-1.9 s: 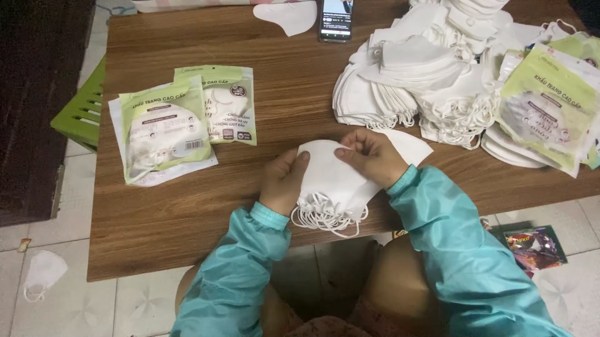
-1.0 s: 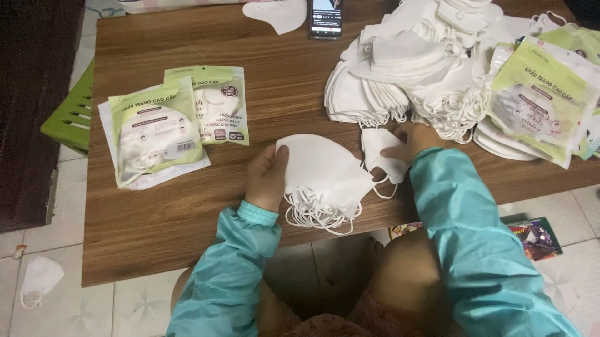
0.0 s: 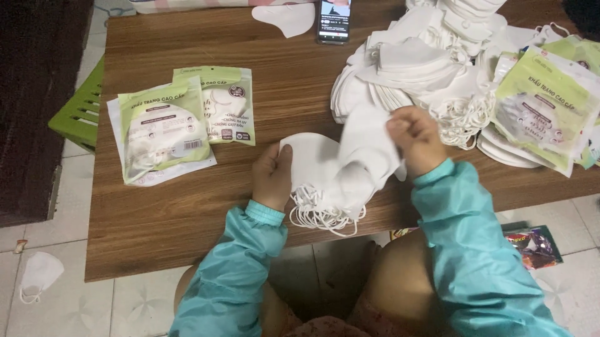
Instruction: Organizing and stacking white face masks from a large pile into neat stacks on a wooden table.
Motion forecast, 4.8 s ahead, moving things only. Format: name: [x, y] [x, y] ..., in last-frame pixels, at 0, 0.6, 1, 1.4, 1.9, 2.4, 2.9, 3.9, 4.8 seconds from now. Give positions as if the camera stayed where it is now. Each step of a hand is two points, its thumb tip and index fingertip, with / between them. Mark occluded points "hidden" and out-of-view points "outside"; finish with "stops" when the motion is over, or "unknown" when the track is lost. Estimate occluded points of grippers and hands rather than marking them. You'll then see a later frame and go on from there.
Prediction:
stack of white face masks: [319, 178] [325, 182] [326, 180] [329, 181] [326, 180] [326, 180] [324, 178] [327, 188] [328, 186]
white face mask: [368, 148] [329, 173] [326, 171] hidden hidden hidden hidden hidden hidden
white face mask: hidden [395, 147] [395, 147] [395, 147] [395, 147] [383, 151] [384, 141] [338, 169] [335, 180]
left hand: [285, 148]/[293, 143] [300, 151]/[303, 147] [296, 150]/[300, 142] [303, 163]/[313, 150] [296, 158]/[302, 145] [301, 154]/[304, 145] [298, 153]/[302, 145] [315, 164]/[309, 180] [306, 155]/[310, 164]
right hand: [393, 121]/[393, 115] [337, 149]/[333, 144] [319, 156]/[324, 128] [355, 148]/[351, 141] [387, 151]/[394, 128] [383, 151]/[389, 130] [386, 140]/[388, 132] [331, 154]/[341, 151] [325, 155]/[328, 152]

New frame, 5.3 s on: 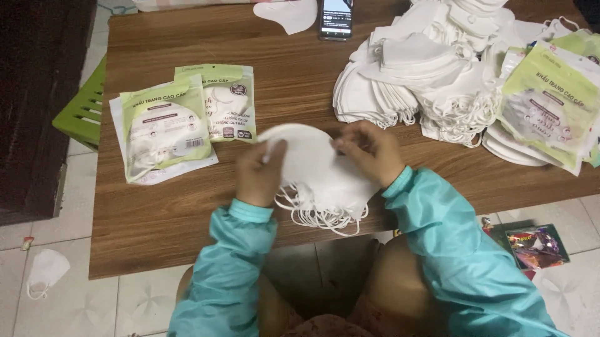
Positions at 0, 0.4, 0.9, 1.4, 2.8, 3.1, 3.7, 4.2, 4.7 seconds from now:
stack of white face masks: [302, 157] [281, 144] [292, 155] [306, 165] [307, 168] [305, 166] [314, 184] [312, 173] [314, 175]
stack of white face masks: [336, 198] [337, 187] [390, 158] [382, 159] stops
white face mask: hidden hidden hidden [388, 151] [385, 152] [386, 156] [328, 185] hidden hidden
left hand: [282, 145]/[285, 142] [250, 135]/[255, 131] [271, 142]/[252, 115] [286, 152]/[292, 140] [294, 153]/[297, 143] [294, 151]/[298, 141] [312, 161]/[314, 160] [301, 153]/[305, 148] [301, 154]/[305, 150]
right hand: [336, 144]/[342, 132] [323, 208]/[316, 185] [380, 170]/[377, 150] [391, 154]/[405, 126] [393, 155]/[398, 149] [382, 141]/[388, 126] [323, 170]/[323, 148] [389, 156]/[398, 132] [403, 149]/[399, 122]

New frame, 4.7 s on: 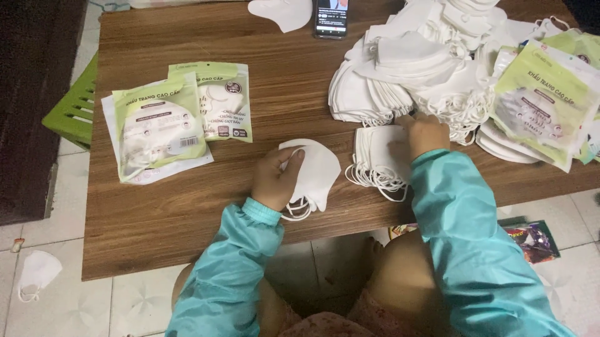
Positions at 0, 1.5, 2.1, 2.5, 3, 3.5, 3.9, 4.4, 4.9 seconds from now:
white face mask: [383, 150] [352, 170] [328, 179] hidden hidden hidden hidden hidden hidden
right hand: [400, 146]/[397, 120] [354, 153]/[353, 149] [325, 165]/[327, 163] [349, 151]/[351, 137] [384, 151]/[396, 122] [382, 150]/[398, 130] [383, 151]/[394, 140] [383, 150]/[397, 120] [395, 132]/[395, 123]

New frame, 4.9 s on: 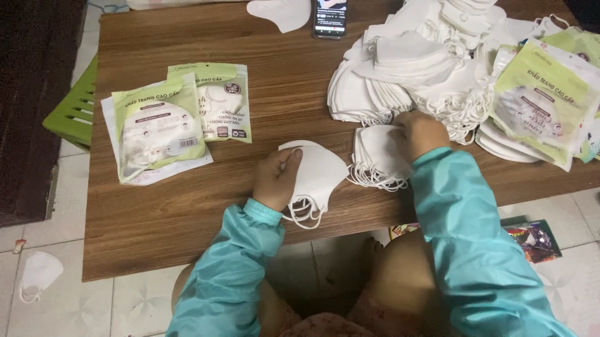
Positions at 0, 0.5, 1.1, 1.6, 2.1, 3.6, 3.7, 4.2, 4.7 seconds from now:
white face mask: [383, 149] [337, 170] [326, 168] hidden hidden hidden hidden hidden hidden
white face mask: hidden hidden [391, 145] [391, 145] [384, 146] [326, 170] [326, 171] hidden hidden
right hand: [395, 132]/[396, 124] [343, 153]/[341, 149] [326, 155]/[329, 153] [392, 147]/[400, 123] [389, 151]/[403, 123] [333, 157]/[336, 153] [330, 159]/[333, 156] [383, 155]/[393, 120] [393, 140]/[396, 124]

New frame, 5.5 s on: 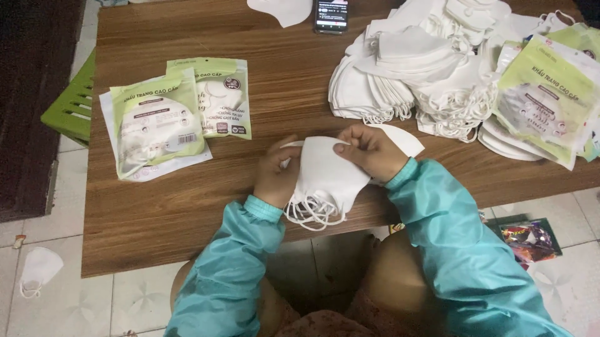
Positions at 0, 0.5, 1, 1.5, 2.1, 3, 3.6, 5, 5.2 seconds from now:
white face mask: hidden hidden [379, 147] [379, 147] [365, 143] [329, 172] hidden hidden hidden
white face mask: hidden hidden hidden hidden hidden [397, 143] [376, 150] [339, 172] [334, 173]
left hand: [298, 152]/[307, 147] [308, 158]/[302, 154] [301, 155]/[301, 152] [298, 156]/[296, 152] [293, 153]/[296, 149] [289, 147]/[298, 144] [291, 148]/[297, 144] [298, 151]/[304, 148] [300, 151]/[306, 148]
right hand: [338, 147]/[340, 146] [346, 146]/[347, 142] [376, 151]/[390, 120] [390, 147]/[395, 122] [378, 124]/[380, 117] [335, 150]/[334, 148] [362, 142]/[367, 134] [337, 153]/[339, 149] [331, 155]/[335, 153]

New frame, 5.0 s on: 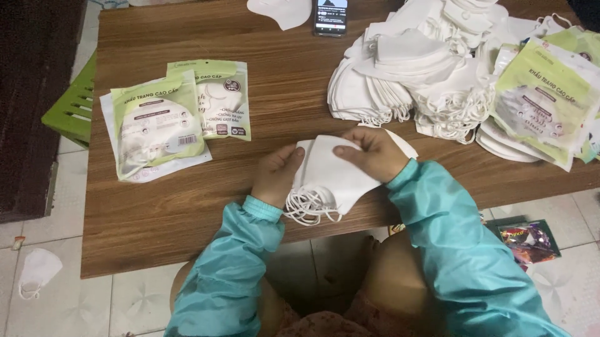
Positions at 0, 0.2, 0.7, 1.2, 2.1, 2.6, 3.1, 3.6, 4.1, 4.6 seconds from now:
white face mask: hidden hidden [381, 146] [381, 146] [381, 146] [376, 148] [379, 129] [328, 165] [324, 170] hidden
left hand: [299, 151]/[304, 149] [300, 151]/[307, 148] [308, 156]/[310, 152] [289, 147]/[295, 144] [290, 146]/[295, 143] [291, 146]/[296, 143] [286, 146]/[291, 142] [293, 148]/[298, 144] [303, 153]/[304, 147] [294, 150]/[297, 143]
right hand: [337, 153]/[339, 149] [331, 155]/[335, 154] [325, 160]/[327, 157] [378, 151]/[386, 128] [389, 134]/[387, 125] [383, 147]/[391, 130] [386, 125]/[396, 115] [330, 159]/[336, 154] [323, 165]/[327, 160] [379, 147]/[390, 126]

